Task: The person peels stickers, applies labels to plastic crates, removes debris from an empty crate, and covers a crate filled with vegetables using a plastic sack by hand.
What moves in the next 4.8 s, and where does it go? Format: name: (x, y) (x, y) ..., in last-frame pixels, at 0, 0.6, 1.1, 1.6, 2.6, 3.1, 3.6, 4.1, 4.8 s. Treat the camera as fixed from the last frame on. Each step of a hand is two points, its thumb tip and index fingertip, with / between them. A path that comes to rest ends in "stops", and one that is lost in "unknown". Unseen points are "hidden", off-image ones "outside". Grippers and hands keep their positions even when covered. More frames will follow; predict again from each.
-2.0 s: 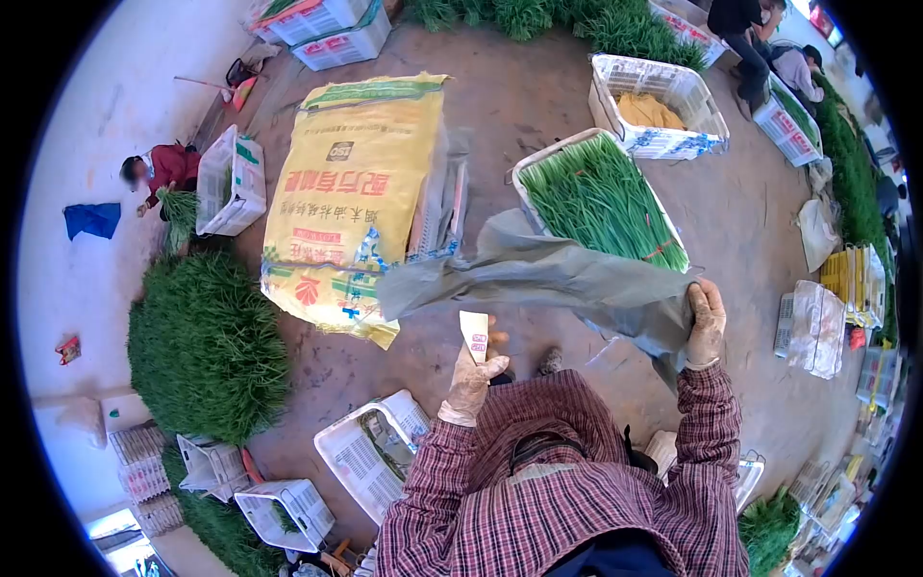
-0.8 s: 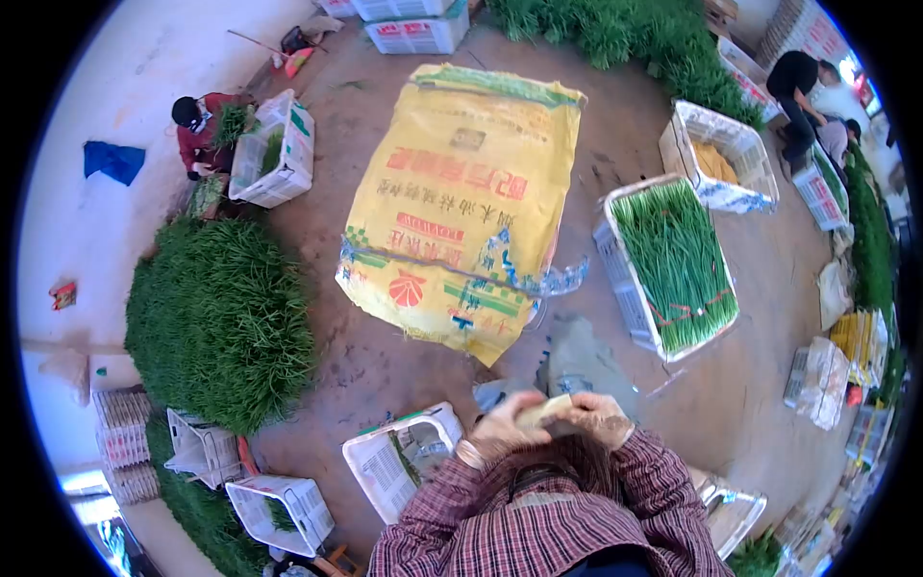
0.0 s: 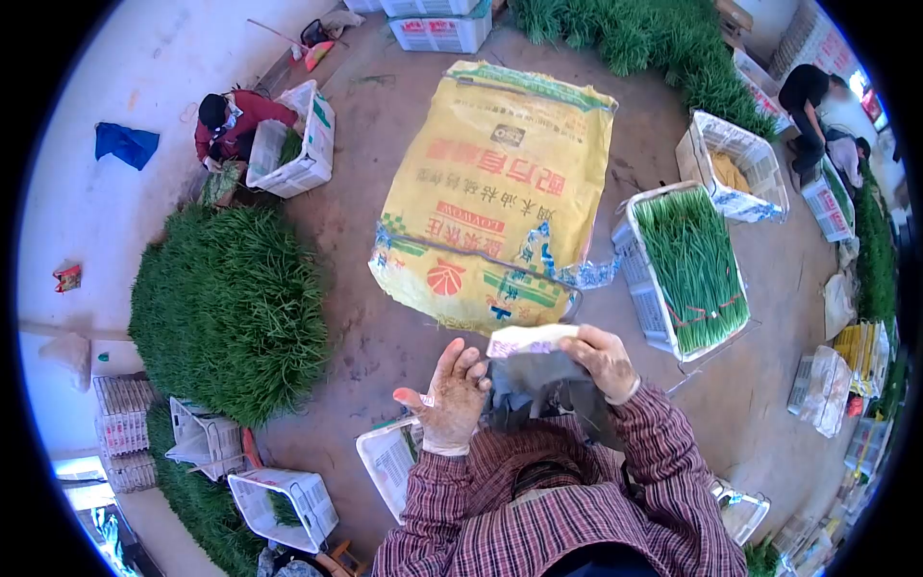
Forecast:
grey plastic sack with blue lettering: (545, 389) (498, 289) (545, 274) stops
pale yellow sticker sheet: (531, 340) (493, 231) (514, 207) (514, 207) (514, 207) (490, 197) (501, 186) (512, 188) (516, 192)
small white and red sticker: (428, 400) (350, 263) (388, 217) (426, 205) (538, 239) (547, 225) (527, 155) (516, 144) (513, 144)
left hand: (390, 393)/(458, 342) (323, 252)/(381, 221) (359, 207)/(434, 170) (390, 195)/(481, 169) (479, 248)/(471, 241) (487, 216)/(482, 218) (487, 197)/(491, 201) (496, 194)/(507, 195) (505, 190)/(521, 193)
right hand: (565, 344)/(556, 339) (506, 229)/(511, 233) (457, 200)/(451, 179) (454, 219)/(433, 203) (545, 241)/(545, 241) (553, 230)/(555, 229) (538, 164)/(541, 155) (530, 150)/(535, 145) (525, 147)/(529, 143)

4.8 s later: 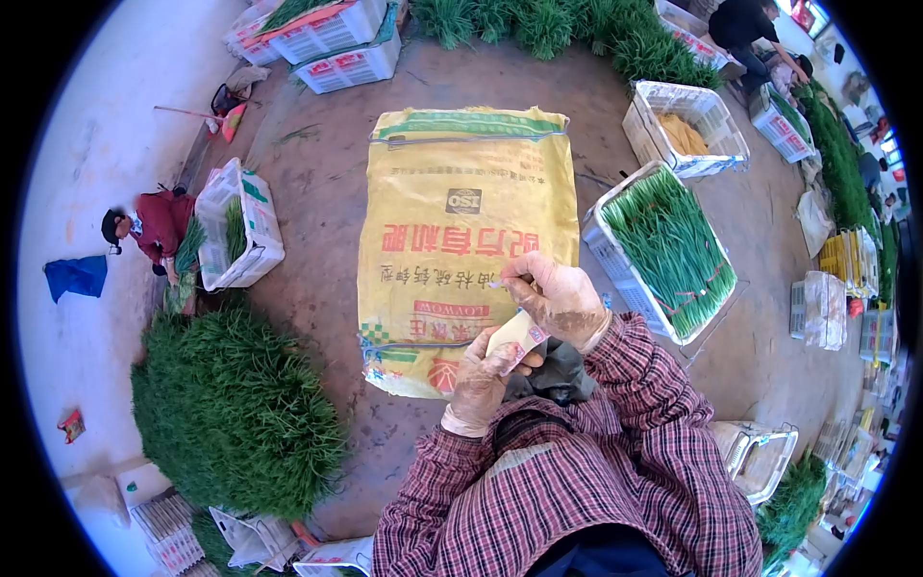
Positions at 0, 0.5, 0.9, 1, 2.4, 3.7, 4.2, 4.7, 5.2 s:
pale yellow sticker sheet: (515, 340) (515, 317) (520, 316) (520, 315) (518, 315) (501, 305) (480, 290) (489, 302) (483, 324)
small white and red sticker: (498, 284) (535, 321) (549, 325) (551, 326) (526, 326) (515, 322) hidden hidden hidden
left hand: (504, 344)/(517, 329) (504, 334)/(513, 319) (504, 335)/(517, 318) (503, 335)/(517, 318) (505, 338)/(515, 317) (505, 328)/(511, 310) (484, 316)/(483, 303) (484, 327)/(491, 308) (482, 341)/(485, 333)
right hand: (512, 286)/(515, 276) (557, 329)/(548, 314) (570, 332)/(562, 316) (572, 333)/(564, 316) (555, 336)/(530, 323) (545, 333)/(522, 308) (534, 332)/(515, 301) (509, 335)/(506, 320) (502, 353)/(501, 346)

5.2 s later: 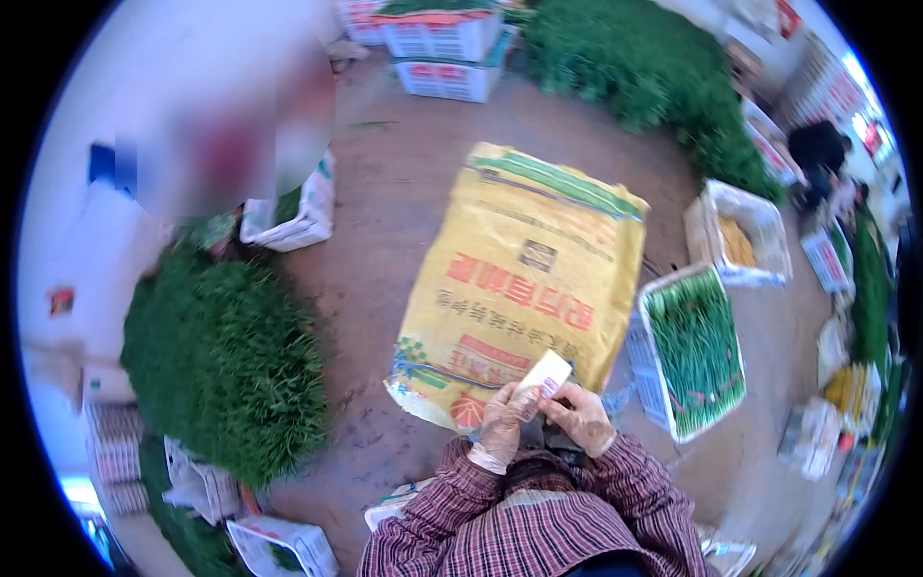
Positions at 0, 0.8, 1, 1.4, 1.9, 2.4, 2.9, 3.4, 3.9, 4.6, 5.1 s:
grey plastic sack with blue lettering: (555, 439) (468, 456) (388, 445) (254, 389) (242, 265) (244, 209) (253, 217) (230, 190) (245, 150) (258, 156) (244, 297)
pale yellow sticker sheet: (542, 379) (380, 414) (321, 398) (219, 382) (213, 302) (204, 246) (202, 226) (209, 216) hidden hidden hidden
left hand: (530, 393)/(532, 385) (396, 420)/(400, 417) (343, 409)/(348, 405) (244, 395)/(249, 393) (231, 316)/(237, 314) (218, 259)/(221, 258) (210, 238)/(215, 238) (234, 224)/(240, 227) (257, 209)/(275, 200) (289, 166)/(301, 167) (299, 284)/(312, 293)
right hand: (544, 408)/(543, 401) (510, 440)/(502, 432) (436, 448)/(434, 441) (310, 399)/(308, 390) (291, 267)/(293, 258) (277, 208)/(280, 201) (266, 211)/(273, 209) (246, 199)/(249, 195) (253, 169)/(260, 161) (278, 191)/(296, 176) (278, 317)/(309, 333)

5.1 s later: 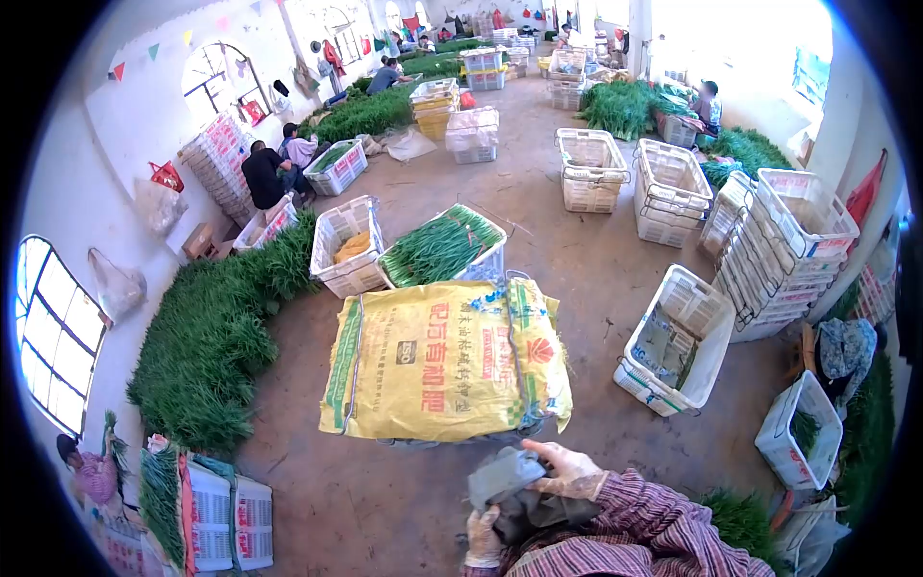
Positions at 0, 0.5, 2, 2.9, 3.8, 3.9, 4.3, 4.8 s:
grey plastic sack with blue lettering: (522, 495) (601, 418) (649, 220) (545, 162) (543, 193) (537, 189) (511, 198) (447, 173)
left hand: (495, 508)/(499, 495) (607, 432)/(607, 423) (643, 241)/(640, 243) (509, 173)/(507, 169) (537, 240)/(532, 241) (527, 223)/(521, 228) (471, 225)/(466, 225) (381, 201)/(376, 204)
right hand: (532, 486)/(527, 445) (634, 402)/(627, 390) (668, 199)/(667, 192) (582, 158)/(579, 155) (562, 166)/(554, 168) (563, 164)/(557, 166) (554, 175)/(547, 177) (485, 141)/(481, 143)

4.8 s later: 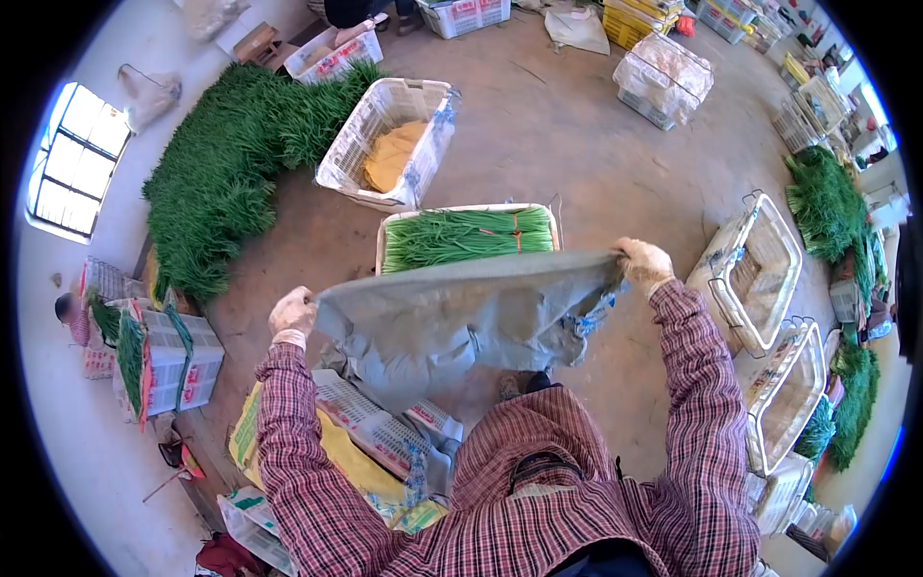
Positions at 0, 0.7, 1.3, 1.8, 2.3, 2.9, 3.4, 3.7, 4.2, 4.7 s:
grey plastic sack with blue lettering: (464, 317) (458, 188) (461, 258) (464, 239) (463, 247) (462, 243) (449, 244) (436, 243) (415, 250) (407, 255)
left hand: (314, 303)/(309, 298) (300, 259)/(302, 244) (373, 325)/(375, 315) (376, 235)/(373, 241) (385, 241)/(381, 244) (368, 248)/(365, 252) (369, 264)/(369, 267) (377, 269)/(374, 267) (384, 275)/(387, 280) (366, 288)/(366, 290)
right hand: (622, 259)/(616, 248) (598, 179)/(583, 165) (554, 308)/(550, 304) (535, 230)/(541, 226) (540, 218)/(550, 215) (552, 210)/(558, 210) (534, 208)/(540, 196) (452, 220)/(455, 211) (394, 217)/(399, 203) (405, 209)/(410, 207)

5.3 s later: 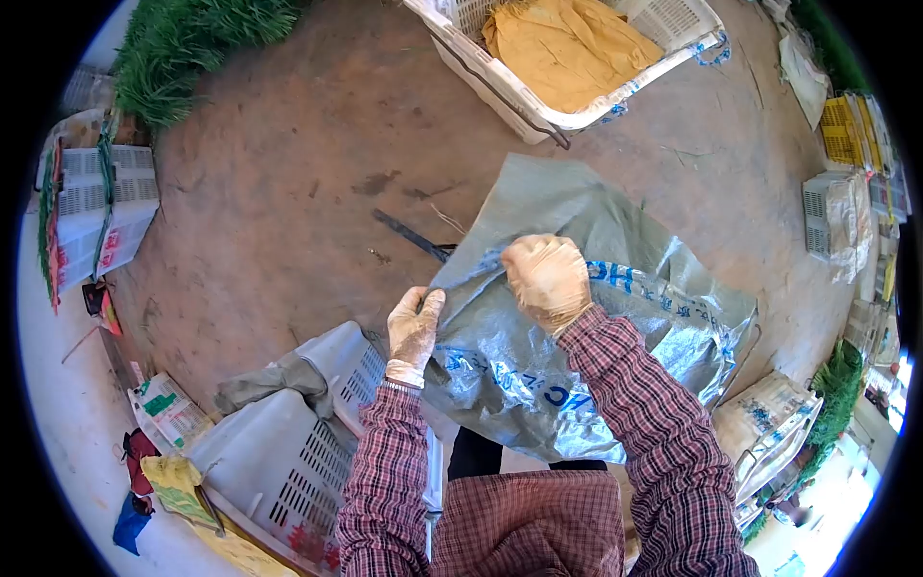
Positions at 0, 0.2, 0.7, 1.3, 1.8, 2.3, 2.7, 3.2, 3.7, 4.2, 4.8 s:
grey plastic sack with blue lettering: (570, 317) (577, 318) (581, 321) (584, 333) (617, 337) (646, 326) (641, 325) (643, 320) (633, 325) (635, 332) (623, 330)
left hand: (440, 294)/(440, 297) (426, 293)/(428, 294) (426, 349)/(423, 335) (427, 341)/(426, 343) (399, 326)/(390, 310) (566, 278)/(573, 244) (567, 271)/(563, 237) (564, 251)/(561, 217) (551, 309)/(535, 270) (540, 318)/(529, 283) (510, 333)/(492, 302)
right hand: (513, 266)/(514, 262) (535, 248)/(535, 226) (594, 319)/(600, 281) (666, 372)/(686, 343) (689, 392)/(706, 377) (696, 354)/(710, 336) (701, 348)/(713, 330) (695, 334)/(707, 317) (686, 375)/(700, 360) (683, 387)/(696, 373) (656, 415)/(670, 402)

